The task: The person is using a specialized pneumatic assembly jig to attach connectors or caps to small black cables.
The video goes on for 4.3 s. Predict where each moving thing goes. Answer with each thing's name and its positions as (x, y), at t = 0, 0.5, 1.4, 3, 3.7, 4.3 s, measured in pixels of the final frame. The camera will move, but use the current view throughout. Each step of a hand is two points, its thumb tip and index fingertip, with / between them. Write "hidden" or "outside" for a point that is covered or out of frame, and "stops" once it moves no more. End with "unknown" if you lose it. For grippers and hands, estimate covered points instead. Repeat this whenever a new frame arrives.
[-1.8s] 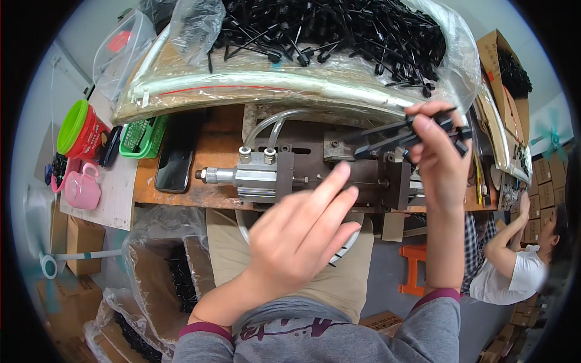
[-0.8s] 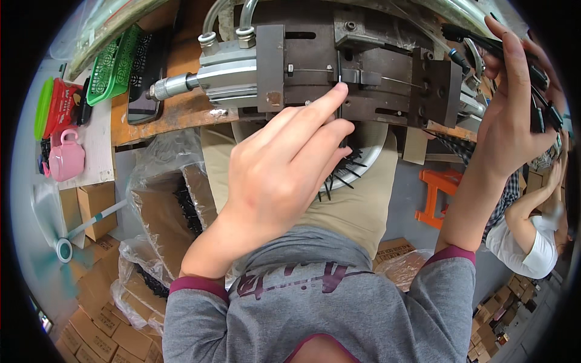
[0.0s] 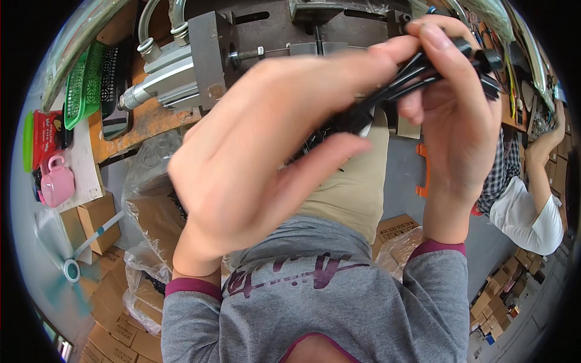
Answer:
bunch of black plastic stems: (427, 73) (485, 63) (404, 149) hidden hidden hidden
black capped stem: hidden (311, 75) (322, 57) hidden hidden hidden
black capped stem: hidden hidden hidden (433, 110) (334, 79) (329, 76)
left hand: (363, 144)/(369, 73) (311, 122)/(313, 88) (358, 147)/(372, 100) (325, 116)/(323, 96) (306, 207)/(313, 186) (281, 134)/(285, 129)
right hand: (446, 39)/(410, 21) (481, 49)/(461, 19) (389, 106)/(391, 72) (398, 130)/(466, 62) (341, 123)/(344, 105) (337, 113)/(339, 97)

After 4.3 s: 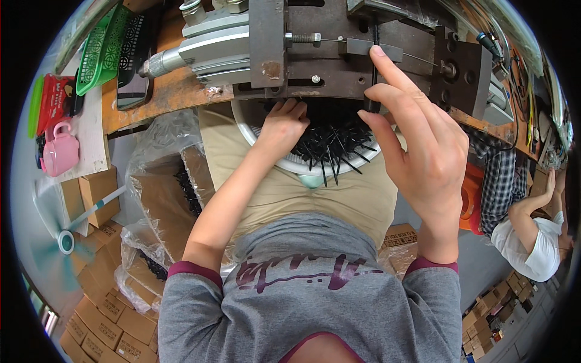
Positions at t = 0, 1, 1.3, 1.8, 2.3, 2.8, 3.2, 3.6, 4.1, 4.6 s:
black capped stem: (374, 77) (390, 115) (369, 72) (377, 56) hidden hidden hidden hidden hidden hidden
black capped stem: hidden hidden hidden hidden hidden outside (369, 47) (372, 49) hidden hidden
left hand: (301, 128)/(306, 123) (335, 200)/(345, 170) (334, 204)/(342, 179) unknown
right hand: (376, 115)/(382, 100) (367, 171)/(378, 149) (369, 121)/(373, 105) (402, 92)/(418, 57) unknown

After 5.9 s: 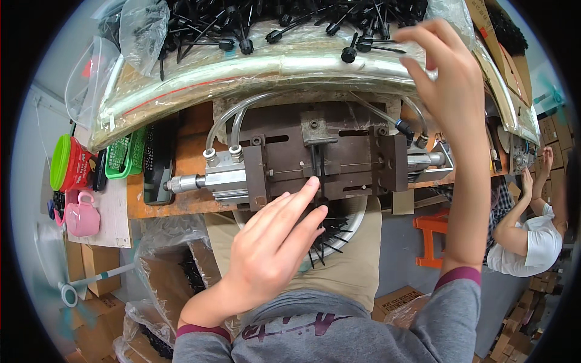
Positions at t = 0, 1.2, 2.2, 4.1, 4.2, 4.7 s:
small bunch of black stems: (377, 45) (347, 229) hidden hidden hidden hidden
bunch of black plastic stems: hidden hidden hidden (353, 24) (356, 27) (367, 35)
left hand: (312, 233)/(319, 211) (330, 232)/(334, 210) (332, 154)/(337, 116) (322, 215)/(324, 201) stops
right hand: (403, 61)/(394, 42) (350, 209)/(343, 184) (349, 223)/(350, 208) (359, 33)/(346, 9) (360, 30)/(349, 2) (374, 40)/(369, 26)

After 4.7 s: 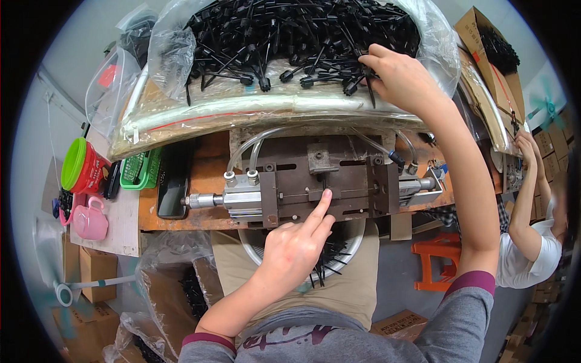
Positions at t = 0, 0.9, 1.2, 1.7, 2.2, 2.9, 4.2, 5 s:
bunch of black plastic stems: (367, 73) (353, 78) (351, 72) (402, 50) (370, 165) (407, 198) hidden hidden
black capped stem: hidden hidden hidden hidden hidden hidden (365, 208) (382, 217)
left hand: (322, 236)/(325, 224) (341, 269)/(334, 236) (335, 272)/(330, 240) (329, 218)/(333, 196) (326, 208)/(328, 169) (326, 240)/(326, 227) (326, 236)/(327, 221) (330, 246)/(330, 229)
right hand: (373, 78)/(369, 65) (361, 84)/(352, 69) (360, 77)/(350, 66) (391, 48)/(384, 44) (368, 156)/(344, 158) (397, 186)/(400, 168) (375, 207)/(372, 186) (384, 208)/(402, 180)

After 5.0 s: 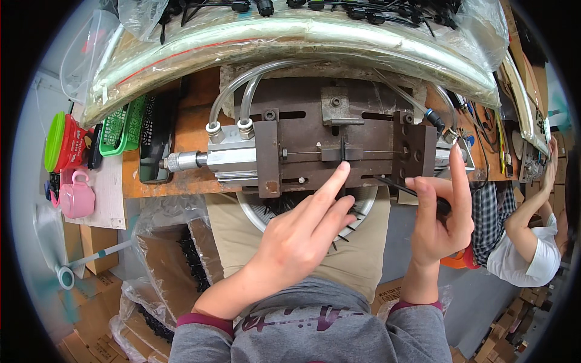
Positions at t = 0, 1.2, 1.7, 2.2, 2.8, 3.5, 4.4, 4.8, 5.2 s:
black capped stem: (413, 192) (348, 164) (344, 150) hidden hidden hidden hidden hidden hidden
black capped stem: hidden outside (313, 15) (341, 148) (342, 138) (356, 242) hidden hidden hidden
bunch of black plastic stems: hidden hidden hidden hidden outside outside (407, 164) (458, 151) (440, 197)
black capped stem: hidden hidden hidden hidden hidden hidden hidden (354, 192) (343, 151)
left hand: (344, 219)/(346, 199) (320, 2)/outside (317, 73)/(322, 31) (338, 219)/(341, 201) (341, 203)/(342, 190) (355, 258)/(359, 229) (347, 199)/(357, 186) (347, 244)/(348, 222) (339, 210)/(343, 193)
right hand: (416, 180)/(444, 151) (349, 209)/(353, 197) (348, 204)/(353, 181) (379, 1)/outside (368, 10)/outside outside (382, 165)/(385, 155) (454, 143)/(452, 125) (417, 189)/(432, 180)

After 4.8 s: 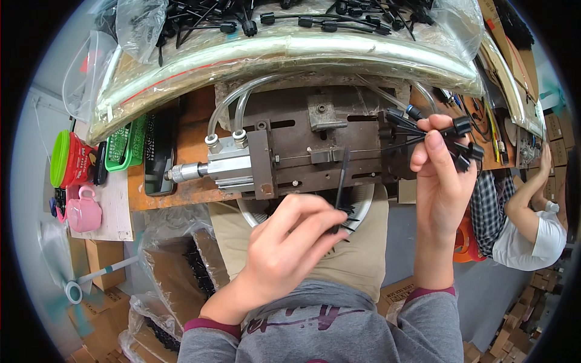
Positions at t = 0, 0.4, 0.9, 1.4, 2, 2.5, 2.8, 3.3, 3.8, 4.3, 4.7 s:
bunch of black plastic stems: (438, 141) (423, 186) (395, 196) (422, 185) (399, 187) (426, 164) (424, 165) (396, 184) (435, 136) (446, 185) (408, 196)
black capped stem: (340, 189) (330, 154) (330, 165) hidden hidden hidden hidden hidden hidden hidden hidden
black capped stem: hidden hidden hidden (330, 154) (333, 168) hidden hidden hidden hidden hidden hidden
black capped stem: hidden hidden hidden hidden hidden (357, 217) (339, 172) hidden hidden hidden hidden
black capped stem: hidden hidden hidden hidden hidden hidden hidden hidden (322, 187) (329, 146) (333, 163)
left hand: (341, 240)/(339, 218) (333, 210)/(335, 193) (352, 231)/(352, 203) (330, 212)/(333, 195) (347, 225)/(359, 206) (351, 266)/(348, 246) (336, 212)/(332, 199) (340, 214)/(346, 181) (321, 241)/(323, 206) (329, 204)/(332, 188) (333, 215)/(337, 197)
right hand: (432, 133)/(430, 117) (402, 181)/(413, 171) (377, 202)/(380, 191) (399, 186)/(416, 176) (416, 163)/(408, 167) (448, 148)/(437, 145) (444, 154)/(433, 151) (408, 162)/(394, 162) (450, 138)/(436, 117) (425, 174)/(434, 159) (388, 181)/(398, 178)

